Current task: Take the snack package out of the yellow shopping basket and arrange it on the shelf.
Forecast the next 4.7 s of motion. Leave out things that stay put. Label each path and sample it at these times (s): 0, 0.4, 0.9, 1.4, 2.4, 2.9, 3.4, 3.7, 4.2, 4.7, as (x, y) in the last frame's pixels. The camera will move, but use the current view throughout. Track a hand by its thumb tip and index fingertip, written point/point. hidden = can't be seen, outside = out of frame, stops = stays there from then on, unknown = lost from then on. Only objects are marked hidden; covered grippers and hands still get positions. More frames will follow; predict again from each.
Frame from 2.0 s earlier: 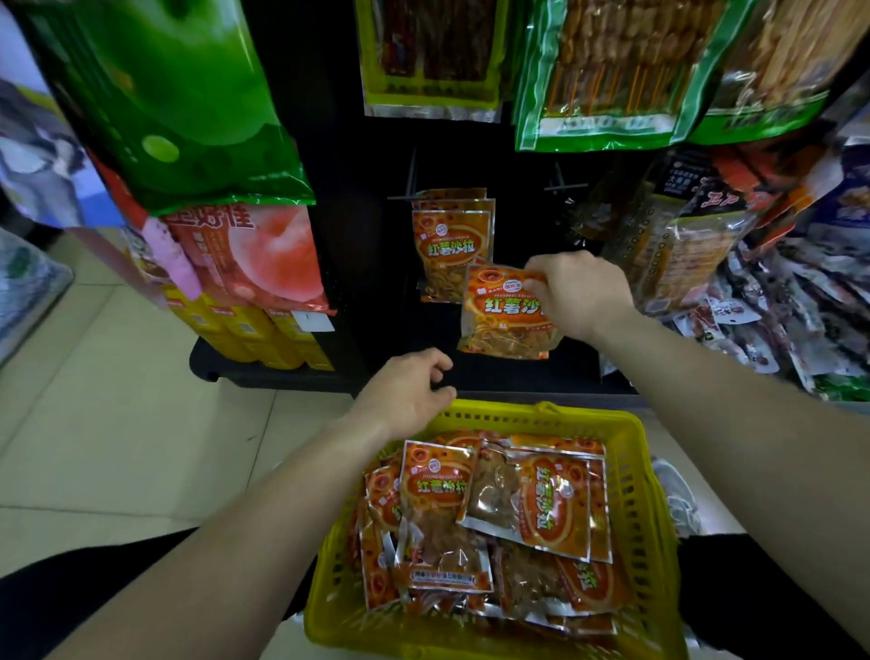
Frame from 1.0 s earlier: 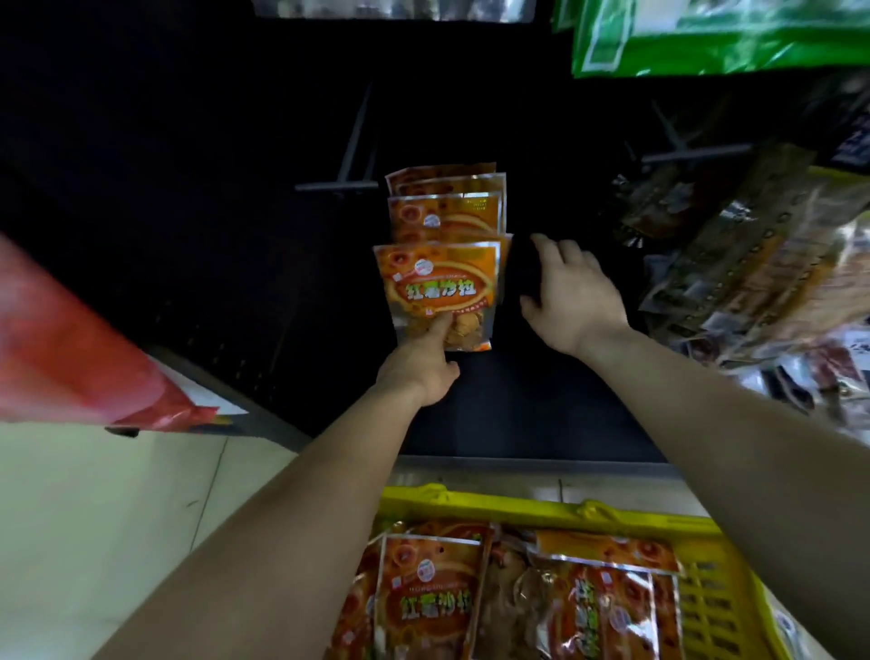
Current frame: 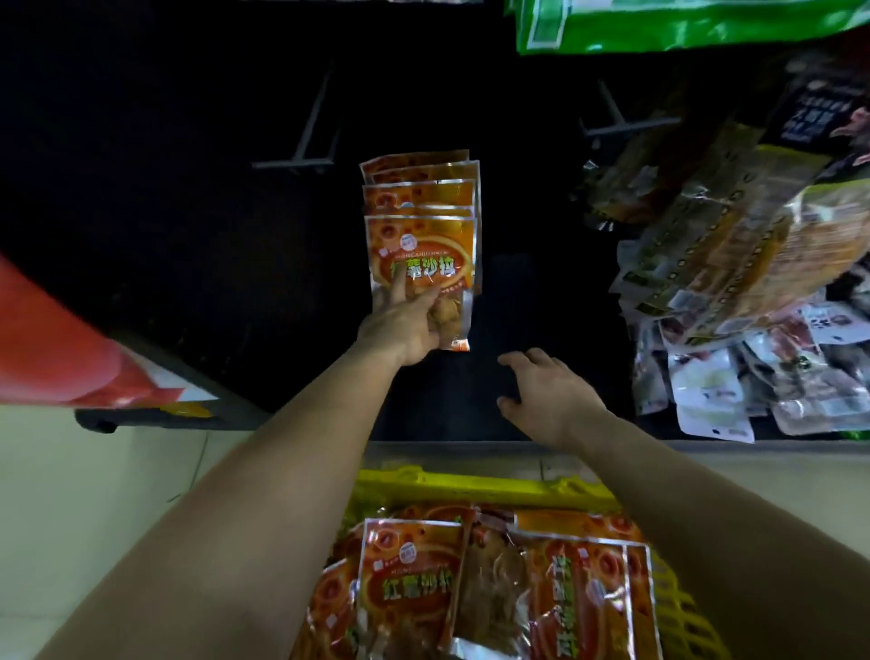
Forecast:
orange snack packet: (541, 599) (541, 599) (541, 599) (537, 595) (465, 581) (455, 542) (449, 540) (418, 552) outside (459, 551)
orange snack packet: hidden hidden hidden hidden (584, 627) (551, 607) (549, 615) outside outside outside
left hand: (438, 336)/(437, 279) (429, 353)/(430, 298) (422, 573)/(415, 491) outside/(484, 571) (451, 589)/(428, 580) (426, 546)/(413, 534) (407, 541)/(398, 536) (402, 572)/(395, 576) outside (543, 561)/(512, 534)
right hand: (499, 396)/(503, 350) (515, 401)/(517, 357) (596, 579)/(595, 505) (593, 651)/(613, 608) (612, 649)/(629, 601) (551, 641)/(613, 601) (602, 618)/(620, 601) (609, 625)/(585, 607) outside (598, 461)/(658, 451)

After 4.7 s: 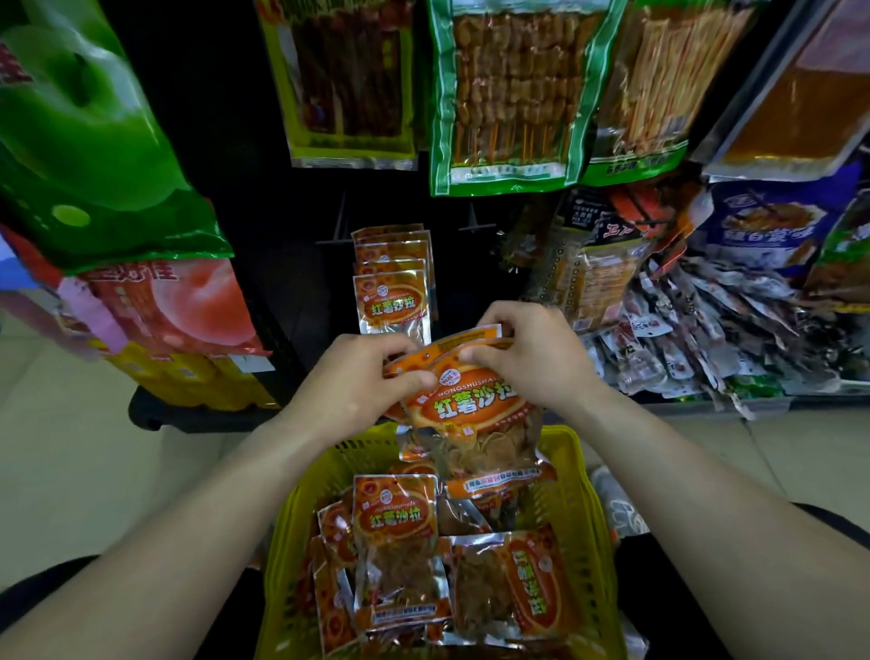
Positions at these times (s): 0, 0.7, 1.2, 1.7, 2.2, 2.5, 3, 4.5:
orange snack packet: (476, 415) (437, 397) (431, 398) (418, 384) (422, 342) (399, 338) (400, 335) (392, 339)
left hand: (438, 376)/(428, 372) (391, 346)/(402, 333) (388, 330)/(402, 320) (390, 329)/(401, 317) (391, 403)/(394, 381) (393, 382)/(394, 354) (394, 372)/(399, 355) (391, 381)/(391, 351)
right hand: (459, 346)/(479, 342) (457, 336)/(459, 339) (454, 324)/(466, 338) (420, 336)/(420, 336) (413, 296)/(413, 291) (396, 300)/(396, 295) (396, 293)/(394, 283) (421, 331)/(433, 296)

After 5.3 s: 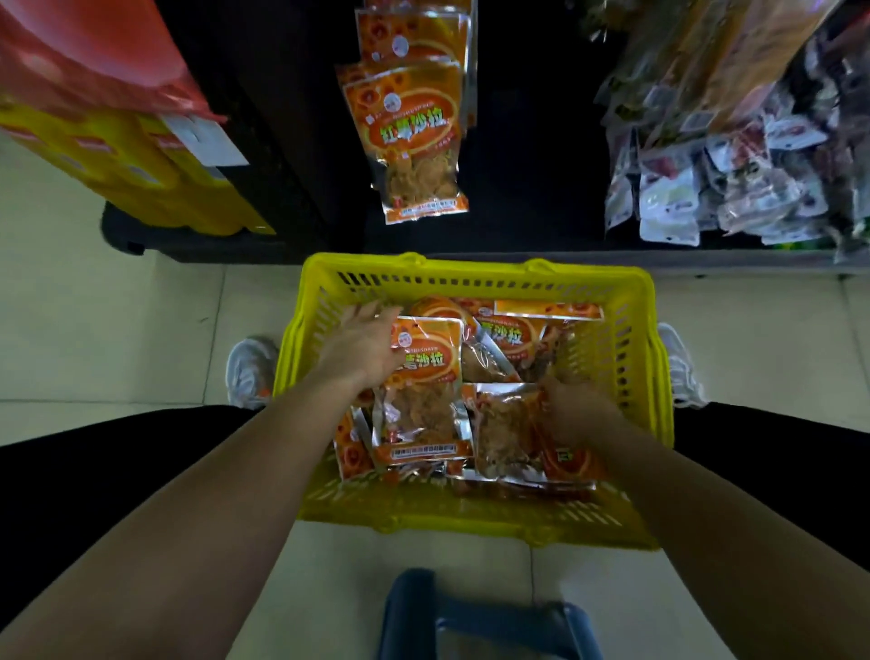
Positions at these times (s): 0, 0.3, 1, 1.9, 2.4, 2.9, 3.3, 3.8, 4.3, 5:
orange snack packet: (423, 389) (424, 396) (392, 354) (418, 229) hidden hidden hidden hidden hidden hidden
orange snack packet: (527, 433) (530, 440) (517, 362) (520, 267) (467, 242) (476, 248) (472, 224) (438, 251) (453, 158) (412, 162)
left hand: (406, 351)/(396, 301) (405, 340)/(398, 315) (387, 307)/(394, 300) (482, 167)/(495, 158) (413, 122)/(442, 116) (433, 122)/(448, 88) (429, 125)/(450, 104) (429, 153)/(447, 140) (354, 220)/(353, 192) (418, 209)/(419, 173)
right hand: (535, 413)/(541, 384) (541, 412)/(544, 376) (545, 338)/(526, 341) (459, 221)/(524, 162) (522, 182)/(532, 163) (516, 133)/(542, 151) (511, 140)/(538, 158) (469, 190)/(476, 179) (467, 78)/(462, 66) (418, 113)/(413, 98)

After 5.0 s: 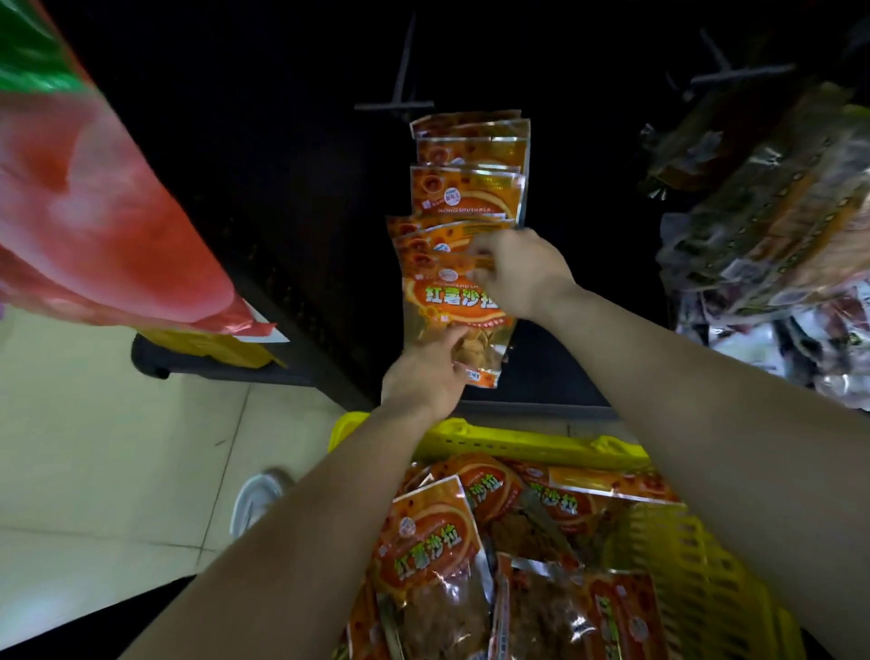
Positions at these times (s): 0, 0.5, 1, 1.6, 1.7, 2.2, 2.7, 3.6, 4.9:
orange snack packet: (459, 313) (449, 338) (466, 323) stops
orange snack packet: (432, 572) (432, 572) (432, 572) (436, 573) (439, 570) (412, 575) (399, 494) (460, 444) hidden
orange snack packet: (506, 506) (506, 506) (506, 506) (506, 506) (484, 492) (512, 520) (750, 568) (608, 488) (563, 518)
left hand: (464, 362)/(465, 322) (452, 378)/(451, 343) (420, 518)/(413, 476) (435, 530)/(418, 485) (434, 530)/(420, 492) (397, 540)/(404, 525) (335, 464)/(352, 492) (530, 399)/(550, 416) (536, 470)/(582, 463)
right hand: (471, 272)/(465, 254) (509, 285)/(521, 226) (560, 494)/(550, 453) (509, 528)/(527, 483) (503, 522)/(514, 497) (551, 531)/(545, 505) outside/(868, 550) (680, 409)/(661, 421) (608, 445)/(586, 433)

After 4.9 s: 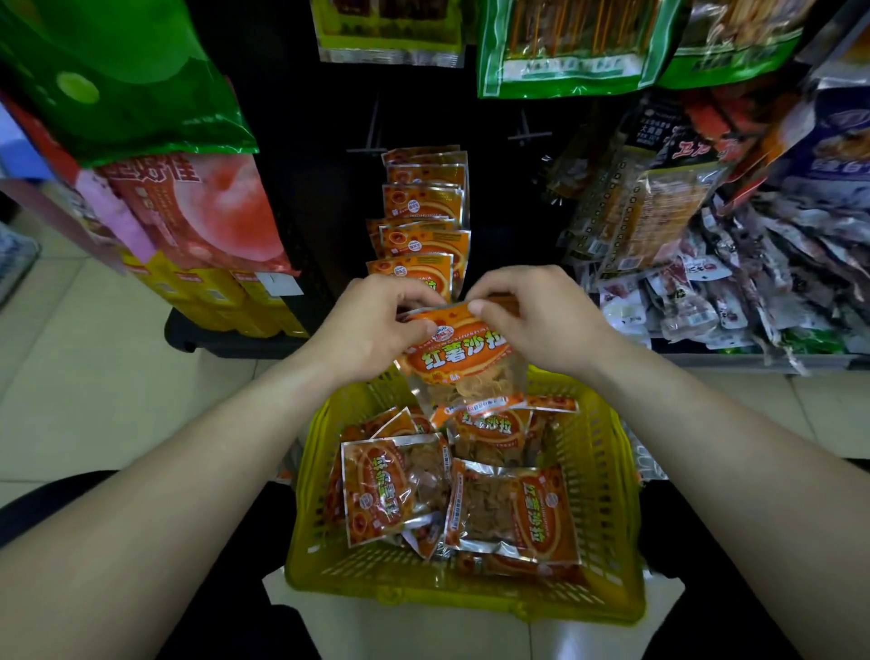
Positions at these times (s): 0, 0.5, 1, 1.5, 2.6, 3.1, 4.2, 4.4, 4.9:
orange snack packet: (462, 361) (458, 358) (449, 369) (447, 320) (412, 285) (406, 302) (405, 312) stops
left hand: (441, 322)/(455, 308) (432, 307)/(436, 294) (434, 318)/(440, 310) (340, 306)/(344, 291) (414, 320)/(424, 317) (401, 331)/(407, 319) (380, 419)/(381, 402) (394, 444)/(391, 412) (385, 464)/(395, 438)
right hand: (469, 302)/(463, 303) (468, 293)/(474, 297) (464, 314)/(466, 314) (453, 267)/(457, 258) (408, 254)/(408, 242) (404, 269)/(403, 259) (482, 379)/(483, 350) (518, 421)/(530, 388) (537, 435)/(534, 401)

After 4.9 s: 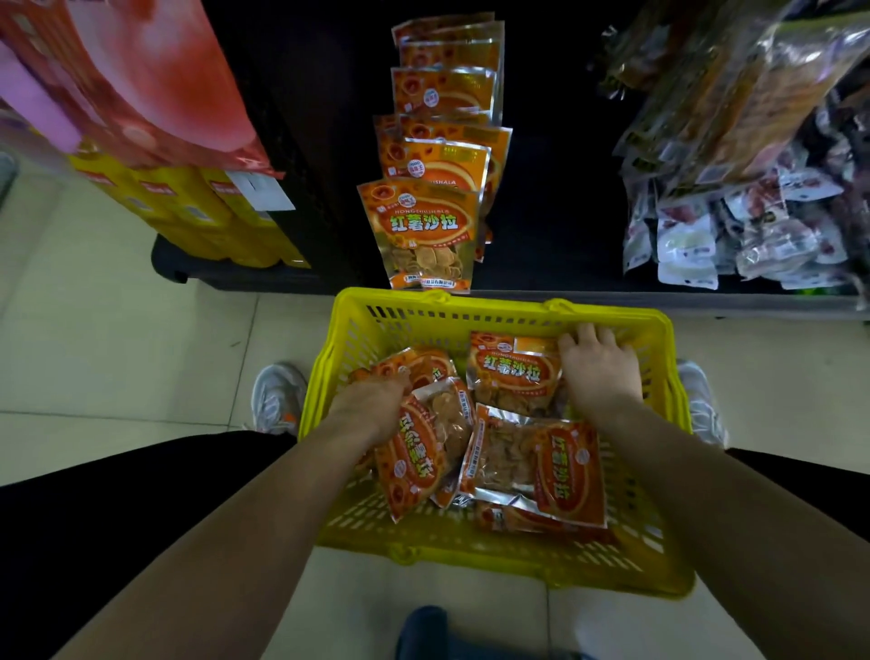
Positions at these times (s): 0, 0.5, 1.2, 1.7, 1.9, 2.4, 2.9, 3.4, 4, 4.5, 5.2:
orange snack packet: (421, 444) (413, 401) (405, 339) (439, 271) (477, 205) (508, 182) (516, 161) hidden hidden hidden hidden
orange snack packet: hidden (552, 335) (571, 373) (544, 321) (525, 287) (518, 299) (508, 246) (520, 249) (522, 252) (523, 268) (506, 270)
left hand: (398, 412)/(409, 384) (410, 358)/(413, 348) (455, 243)/(468, 251) (505, 178)/(515, 195) (513, 230)/(490, 221) (479, 222)/(484, 200) (465, 200)/(493, 175) (465, 188)/(502, 162) (459, 192)/(514, 164) (461, 204)/(511, 170) (461, 210)/(512, 189)
right hand: (572, 385)/(571, 347) (584, 312)/(576, 320) (562, 280)/(552, 286) (513, 235)/(522, 243) (519, 206)/(535, 223) (519, 193)/(558, 227) (554, 183)/(575, 186) (558, 153)/(577, 185) (557, 152)/(570, 178) (555, 153)/(570, 190) (546, 181)/(554, 189)

